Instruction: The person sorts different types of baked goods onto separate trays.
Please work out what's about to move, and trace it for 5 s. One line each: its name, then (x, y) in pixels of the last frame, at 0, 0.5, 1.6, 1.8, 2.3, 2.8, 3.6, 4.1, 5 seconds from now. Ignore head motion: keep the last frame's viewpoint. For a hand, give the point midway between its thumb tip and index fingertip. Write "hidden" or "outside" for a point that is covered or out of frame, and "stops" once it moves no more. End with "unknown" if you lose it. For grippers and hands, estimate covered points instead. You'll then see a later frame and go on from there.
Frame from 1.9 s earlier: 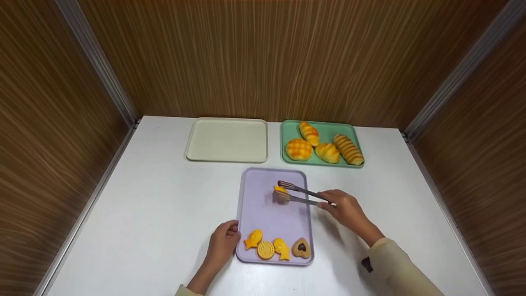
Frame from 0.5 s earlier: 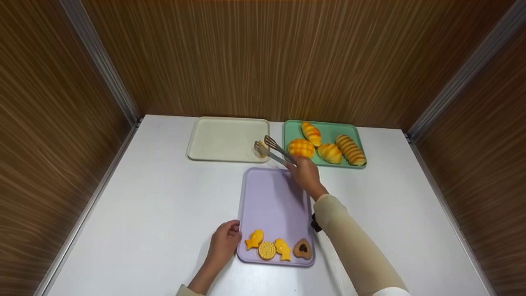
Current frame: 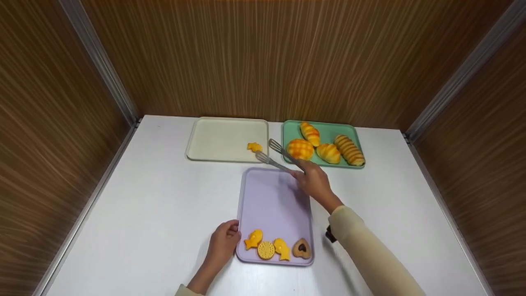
metal tongs: (284, 161) (291, 187) (279, 225) (281, 223) (279, 224) (283, 223) (282, 223) (285, 221) (285, 211)
yellow fish-shaped cookie: (254, 239) (254, 239) (252, 233) (251, 230) (251, 230) (256, 226) (255, 225) (255, 221) (255, 204)
right hand: (297, 165) (309, 188) (297, 220) (298, 219) (296, 219) (300, 218) (303, 223) (303, 223) (302, 215)

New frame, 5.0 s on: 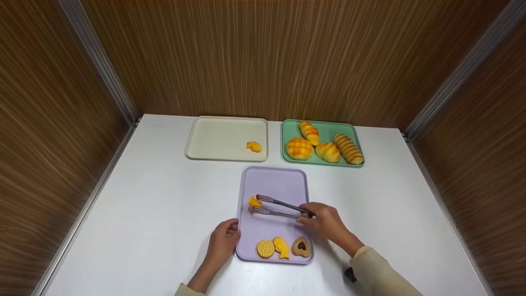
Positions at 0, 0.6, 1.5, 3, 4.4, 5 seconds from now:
metal tongs: (284, 210) (281, 210) (278, 198) (259, 156) (268, 158) (282, 183)
yellow fish-shaped cookie: (255, 203) (253, 204) (251, 191) (240, 156) (249, 153) (249, 153)
right hand: (301, 213) (297, 214) (295, 203) (272, 163) (282, 166) (297, 188)

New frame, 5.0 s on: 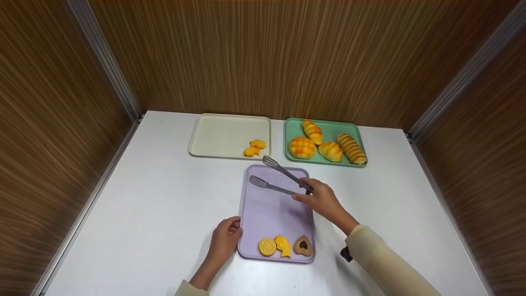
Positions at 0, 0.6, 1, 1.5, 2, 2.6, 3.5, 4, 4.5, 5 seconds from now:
metal tongs: (284, 182) (296, 213) (297, 230) (294, 232) (293, 227) (292, 228) (292, 207) (280, 184) (272, 166) (262, 155)
round yellow cookie: (267, 247) (267, 247) (267, 247) (265, 241) (263, 230) (263, 228) (262, 200) (254, 174) (249, 155) (244, 147)
right hand: (299, 187) (312, 214) (316, 227) (314, 230) (311, 226) (311, 227) (307, 210) (297, 190) (287, 173) (276, 164)

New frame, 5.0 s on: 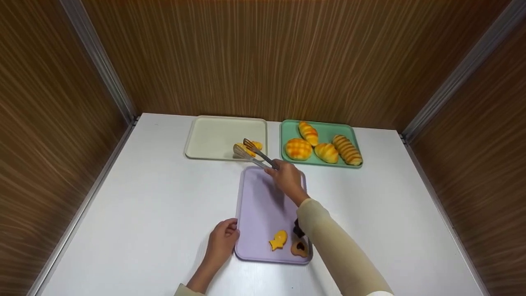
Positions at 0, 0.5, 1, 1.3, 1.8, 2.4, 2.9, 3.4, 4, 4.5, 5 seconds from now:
metal tongs: (259, 157) (249, 153) (256, 155) (265, 168) (278, 195) (297, 212) (305, 227) (305, 230) (307, 224) stops
yellow fish-shaped cookie: (279, 240) (279, 240) (279, 240) (279, 240) (279, 240) (279, 240) (279, 240) (279, 239) (279, 227) (277, 226) (275, 222)
right hand: (272, 165) (263, 164) (269, 165) (279, 175) (295, 199) (314, 214) (324, 224) (326, 226) (325, 223) (325, 223) (321, 221)

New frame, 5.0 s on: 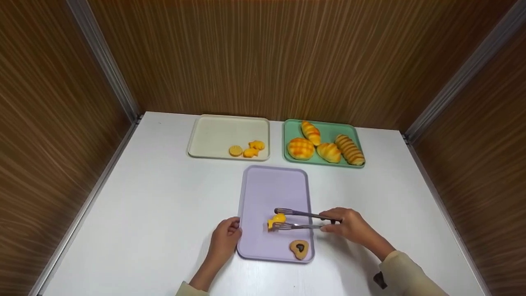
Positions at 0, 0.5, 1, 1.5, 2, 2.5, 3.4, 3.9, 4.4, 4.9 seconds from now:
metal tongs: (307, 220) (304, 212) (300, 205) (295, 195) (289, 181) (281, 168) (261, 151) (256, 147) (257, 147) (269, 158)
yellow fish-shaped cookie: (277, 220) (274, 209) (271, 199) (267, 186) (263, 171) (259, 158) (246, 144) (242, 139) stops
right hand: (324, 220) (321, 214) (316, 208) (310, 198) (303, 185) (295, 174) (274, 158) (267, 154) (269, 154) (283, 165)

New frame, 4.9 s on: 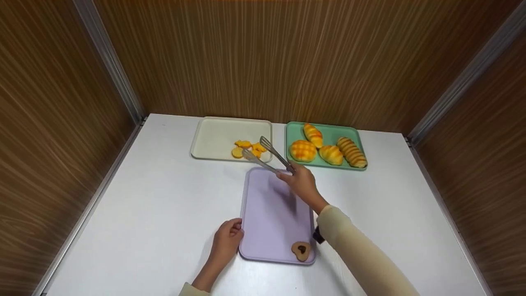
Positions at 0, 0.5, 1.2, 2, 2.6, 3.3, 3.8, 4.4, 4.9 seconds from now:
metal tongs: (271, 160) (295, 186) (319, 214) (332, 236) (332, 235) (325, 228) (327, 230) (324, 223) (313, 206)
brown heart-shaped cookie: (302, 250) (302, 250) (302, 250) (302, 247) (303, 240) (296, 227) (296, 228) (290, 217) (280, 198)
right hand: (285, 167) (311, 192) (335, 216) (350, 233) (352, 233) (344, 228) (345, 231) (341, 225) (327, 210)

